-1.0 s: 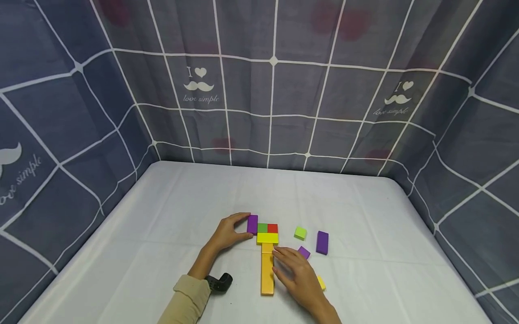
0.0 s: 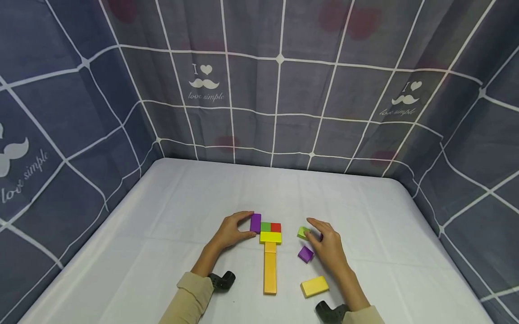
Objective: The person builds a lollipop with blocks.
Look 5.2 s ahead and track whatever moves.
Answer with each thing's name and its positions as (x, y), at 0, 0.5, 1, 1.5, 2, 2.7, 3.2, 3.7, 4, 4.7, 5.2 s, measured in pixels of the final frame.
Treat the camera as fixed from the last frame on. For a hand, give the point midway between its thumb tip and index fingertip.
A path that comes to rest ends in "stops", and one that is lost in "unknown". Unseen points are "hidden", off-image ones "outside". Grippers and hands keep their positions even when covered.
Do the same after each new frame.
light green square block: (302, 232) (304, 232) (304, 232) (305, 227) (295, 213) (276, 216) (272, 218) (269, 218) stops
right hand: (306, 228) (306, 234) (305, 235) (306, 230) (295, 215) (275, 215) (271, 219) stops

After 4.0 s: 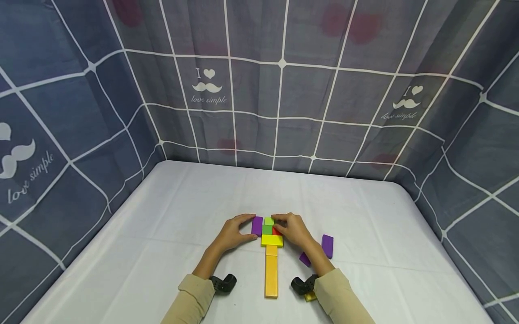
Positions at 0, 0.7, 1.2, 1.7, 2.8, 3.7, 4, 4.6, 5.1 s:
purple square block: (305, 259) (305, 259) (305, 259) (305, 259) (305, 259) (306, 258) (308, 254) (307, 240) (295, 221)
right hand: (271, 223) (270, 223) (270, 223) (270, 223) (304, 243) (307, 260) (309, 256) (309, 242) (294, 223)

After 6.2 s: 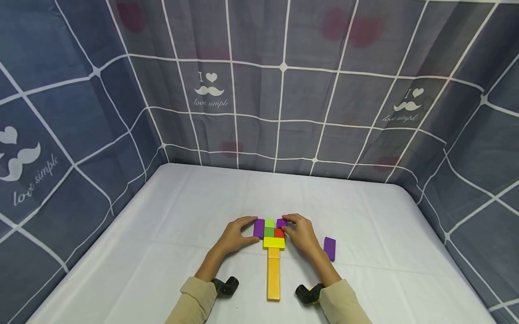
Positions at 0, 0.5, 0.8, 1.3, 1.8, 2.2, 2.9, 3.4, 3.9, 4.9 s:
yellow rectangular block: (321, 291) (321, 291) (321, 291) (321, 291) (321, 291) (321, 291) (321, 291) (321, 292) (318, 287) (318, 274)
right hand: (281, 224) (280, 225) (279, 225) (279, 226) (292, 227) (305, 238) (320, 284) (323, 294) (321, 289) (324, 284)

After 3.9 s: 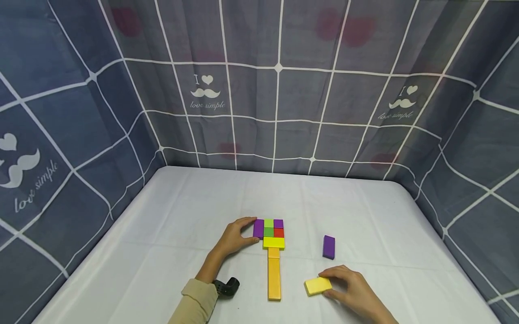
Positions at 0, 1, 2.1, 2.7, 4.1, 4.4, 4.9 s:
yellow rectangular block: (318, 285) (318, 272) (310, 273) (311, 265) (291, 230) stops
right hand: (321, 287) (325, 282) (311, 277) (313, 269) (292, 233) stops

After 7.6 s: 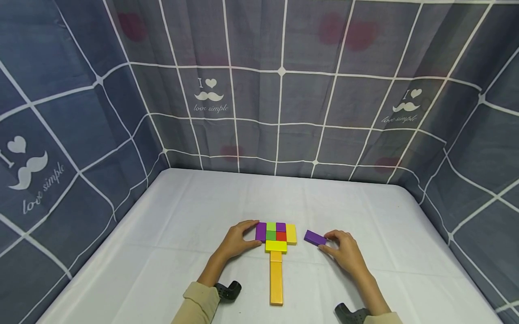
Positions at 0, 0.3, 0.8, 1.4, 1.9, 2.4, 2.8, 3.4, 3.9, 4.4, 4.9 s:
purple rectangular block: (315, 238) (315, 238) (317, 235) (313, 219) (300, 210) (287, 212) (284, 217) (281, 217) (277, 218) stops
right hand: (322, 244) (322, 244) (324, 238) (320, 221) (306, 211) (292, 212) (289, 216) (285, 217) stops

